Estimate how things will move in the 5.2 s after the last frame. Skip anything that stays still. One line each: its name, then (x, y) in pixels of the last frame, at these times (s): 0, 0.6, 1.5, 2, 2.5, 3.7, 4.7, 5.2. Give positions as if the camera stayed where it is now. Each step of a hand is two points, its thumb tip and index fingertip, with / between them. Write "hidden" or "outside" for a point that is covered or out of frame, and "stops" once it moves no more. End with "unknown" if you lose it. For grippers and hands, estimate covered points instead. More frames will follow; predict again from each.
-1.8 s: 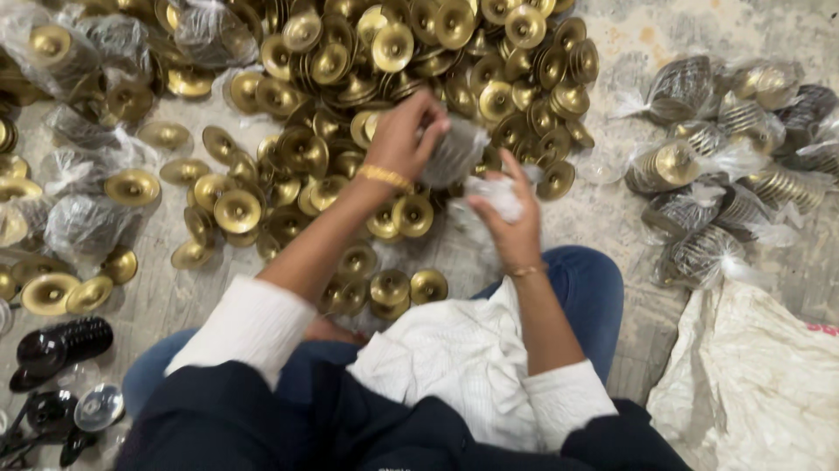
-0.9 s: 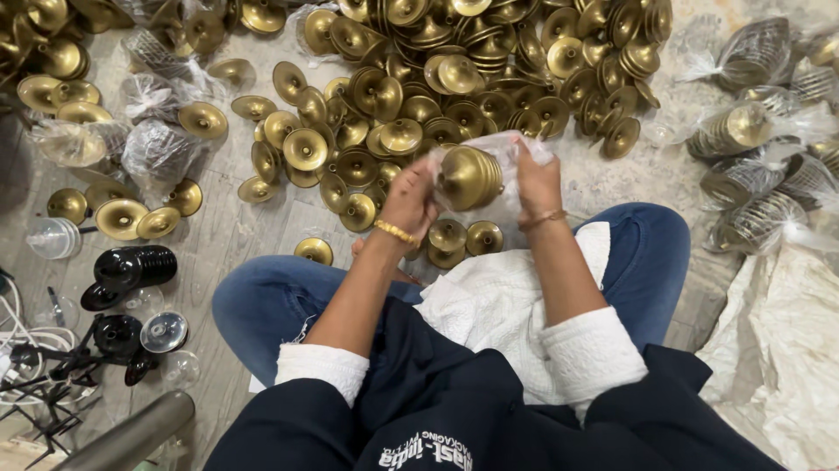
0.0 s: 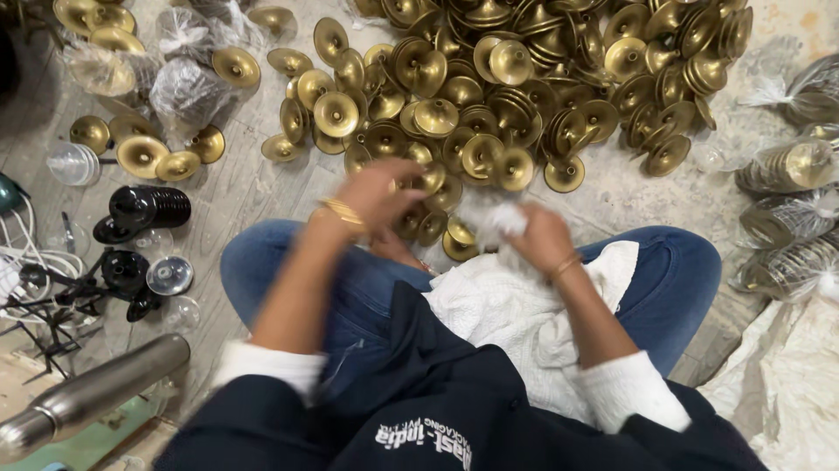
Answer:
crumpled wad of clear plastic bags: (503, 221) (517, 186) (539, 131) (543, 176) (489, 184) (578, 141) (618, 188) (527, 211)
clear bag of gold discs: (184, 99) (184, 99) (405, 68) (418, 81) (440, 175) (462, 210) (421, 166) (408, 180)
left hand: (416, 194)/(415, 169) (434, 110)/(429, 106) (402, 96)/(402, 37) (431, 116)/(391, 32) (461, 179)/(413, 125) (423, 184)/(465, 160) (395, 134)/(437, 111) (365, 120)/(429, 98)
right hand: (498, 236)/(507, 211) (440, 145)/(443, 117) (530, 130)/(542, 124) (532, 183)/(540, 153) (473, 183)/(477, 176) (527, 145)/(543, 136) (611, 170)/(621, 155) (485, 220)/(481, 196)

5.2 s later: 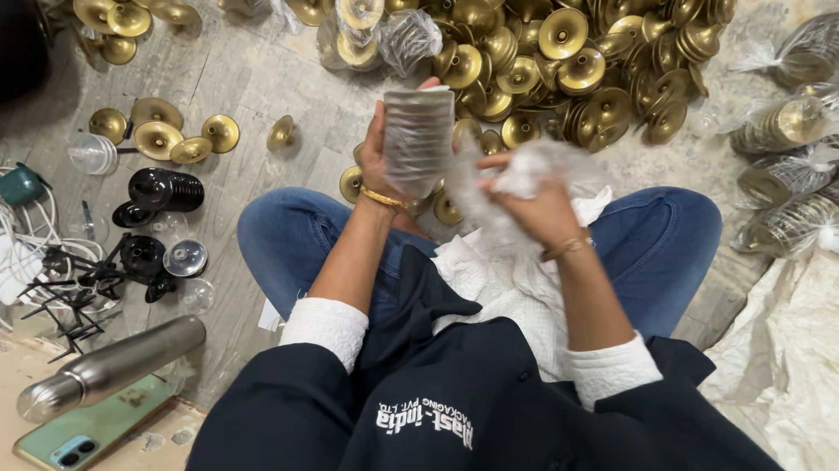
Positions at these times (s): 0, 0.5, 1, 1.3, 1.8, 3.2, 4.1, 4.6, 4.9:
crumpled wad of clear plastic bags: (531, 181) (488, 210) (546, 222) (783, 193) (532, 171) (522, 150) (510, 134) (512, 152) (498, 146)
clear bag of gold discs: (418, 139) (404, 138) (573, 156) hidden hidden hidden hidden hidden hidden
clear bag of gold discs: (353, 34) (353, 34) (353, 34) (353, 34) (353, 34) (457, 120) (463, 112) (474, 118) (466, 117)
left hand: (372, 99)/(432, 76) (343, 103)/(432, 79) (467, 174)/(479, 147) (461, 192)/(471, 168) (446, 176)/(454, 156) (435, 117)/(423, 79) (447, 137)/(448, 92) (470, 142)/(459, 83) (455, 136)/(447, 91)
right hand: (490, 192)/(485, 169) (452, 233)/(451, 198) (565, 200)/(550, 187) (826, 155)/(809, 146) (503, 168)/(518, 159) (492, 143)/(495, 134) (483, 136)/(490, 120) (503, 128)/(487, 118) (482, 128)/(476, 119)

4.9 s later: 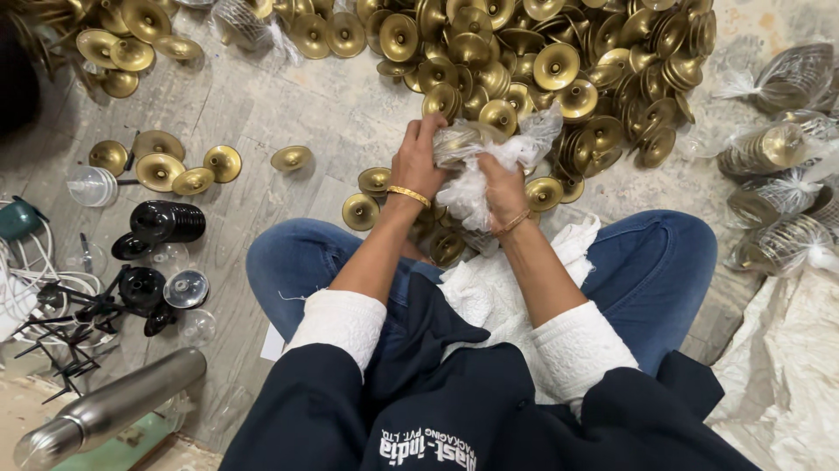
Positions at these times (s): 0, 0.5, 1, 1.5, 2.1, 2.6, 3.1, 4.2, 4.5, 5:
crumpled wad of clear plastic bags: (496, 170) (491, 181) (475, 172) (500, 143) (498, 149) (496, 155) (487, 165) (505, 172) (529, 130) (576, 103)
clear bag of gold discs: (464, 143) (469, 148) (450, 138) (468, 138) (464, 133) (459, 130) (455, 136) (449, 138) (462, 136) (476, 94)
left hand: (453, 161)/(445, 119) (459, 166)/(468, 125) (425, 144)/(438, 109) (457, 143)/(467, 118) (462, 149)/(463, 108) (449, 146)/(450, 109) (443, 136)/(435, 109) (437, 134)/(456, 131) (432, 127)/(447, 126) (420, 103)/(431, 79)
right hand: (481, 154)/(474, 144) (481, 158)/(472, 153) (453, 160)/(454, 148) (460, 159)/(469, 143) (472, 150)/(472, 141) (478, 138)/(478, 135) (473, 143)/(470, 139) (490, 149)/(488, 139) (511, 121)/(502, 117) (567, 80)/(550, 63)

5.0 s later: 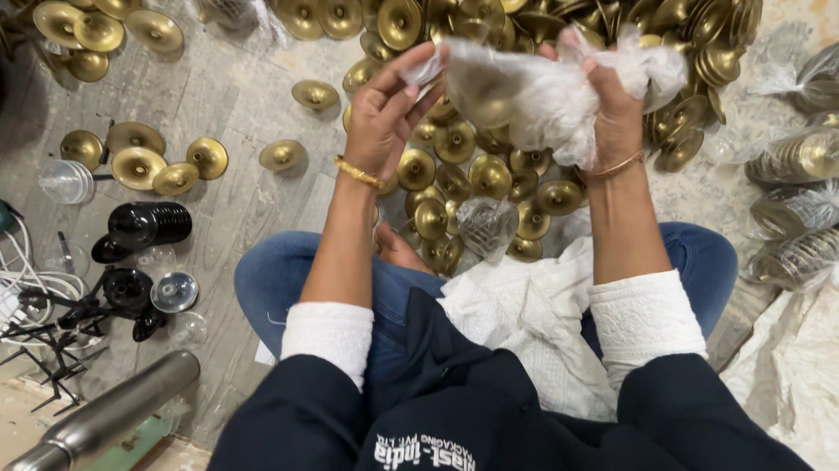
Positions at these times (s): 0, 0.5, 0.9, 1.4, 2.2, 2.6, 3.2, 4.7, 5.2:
crumpled wad of clear plastic bags: (596, 98) (600, 134) (570, 137) (535, 150) (549, 201) (530, 161) (534, 164) (523, 161) (552, 187)
clear bag of gold discs: (486, 226) (486, 226) (486, 226) (486, 226) (493, 158) (457, 151) (477, 158) (478, 161) hidden
left hand: (423, 95)/(435, 68) (432, 93)/(427, 75) (463, 115)/(456, 129) (452, 116)/(456, 102) (488, 185)/(475, 118) (478, 173)/(437, 133) (472, 160)/(460, 148) (473, 177)/(467, 146) (398, 40)/(416, 9)
right hand: (589, 72)/(571, 50) (596, 101)/(568, 94) (542, 128)/(552, 113) (505, 156)/(537, 105) (522, 189)/(526, 189) (486, 169)/(500, 157) (522, 149)/(521, 139) (501, 156)/(523, 135) (532, 189)/(546, 164)

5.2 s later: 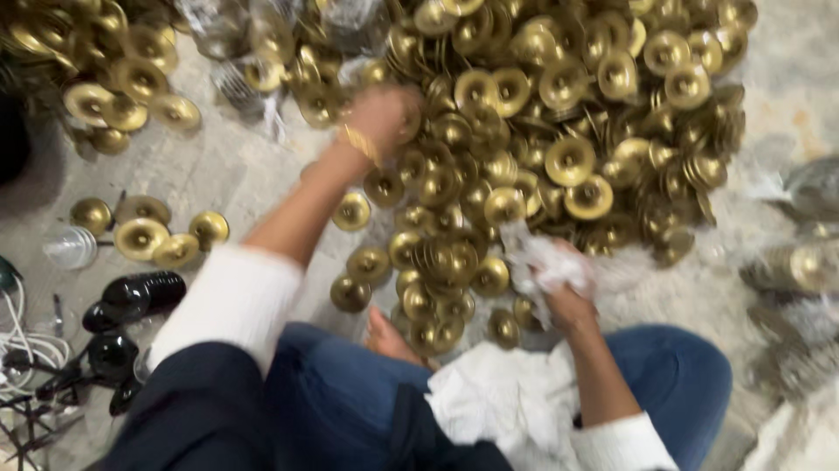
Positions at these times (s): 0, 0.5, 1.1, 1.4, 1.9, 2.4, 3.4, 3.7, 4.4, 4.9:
crumpled wad of clear plastic bags: (548, 266) (571, 259) (547, 255) (523, 266) (528, 224) (532, 245) (521, 266) (490, 276) (536, 303) (520, 273)
clear bag of gold discs: (364, 76) (377, 64) (483, 167) (477, 227) (462, 239) (450, 228) (433, 257) hidden hidden hidden
clear bag of gold discs: hidden hidden hidden hidden hidden hidden hidden hidden (436, 212) (460, 236)
left hand: (402, 125)/(421, 100) (387, 71)/(375, 31) (468, 174)/(454, 157) (459, 254)/(445, 209) (443, 252)/(459, 218) (423, 216)/(446, 213) (408, 205)/(424, 208) (461, 234)/(463, 229) (414, 218)/(415, 209) (438, 233)/(439, 223)
right hand: (528, 266)/(542, 243) (555, 254)/(557, 231) (520, 248)/(525, 230) (494, 261)/(512, 232) (508, 228)/(518, 220) (488, 242)/(498, 227) (508, 237)/(503, 233) (477, 250)/(476, 232) (499, 287)/(506, 259) (492, 257)/(500, 251)

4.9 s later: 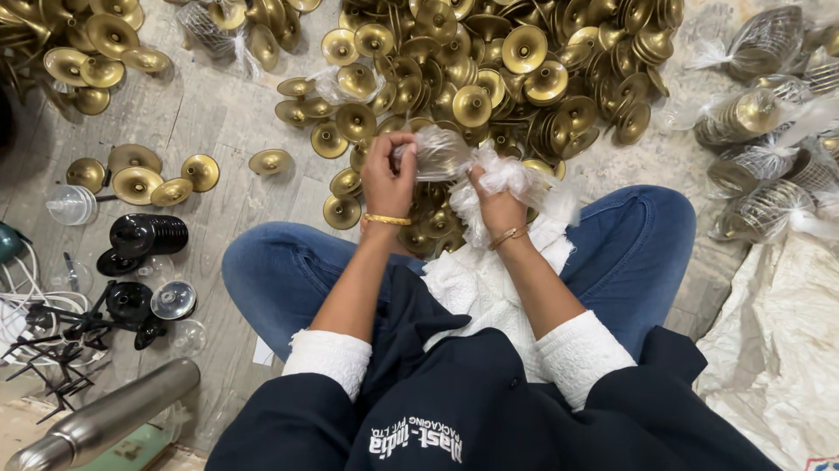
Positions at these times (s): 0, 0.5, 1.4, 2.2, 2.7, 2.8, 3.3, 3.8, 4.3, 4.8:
crumpled wad of clear plastic bags: (501, 186) (509, 173) (576, 222) hidden hidden hidden hidden hidden hidden hidden
clear bag of gold discs: (438, 153) (458, 169) hidden hidden hidden hidden hidden hidden hidden hidden
clear bag with a gold disc: (350, 82) (350, 82) (350, 82) (350, 82) (350, 82) (350, 82) (350, 82) (350, 82) (314, 52) (437, 138)
white woven sack: (773, 343) (773, 343) (773, 343) (812, 401) outside (808, 411) (817, 392) (743, 294) stops
left hand: (416, 146)/(415, 136) (460, 186)/(445, 166) (490, 186)/(506, 182) (784, 445)/(810, 450) outside outside outside (351, 182)/(303, 124) (324, 52)/(308, 44) (435, 124)/(430, 117)
right hand: (472, 174)/(480, 170) (485, 167)/(505, 155) (562, 206)/(568, 192) (658, 327)/(661, 336) (710, 368)/(733, 379) (714, 369)/(743, 379) (746, 336)/(781, 341) (480, 236)/(519, 165) (410, 209)/(431, 140) (446, 151)/(446, 115)

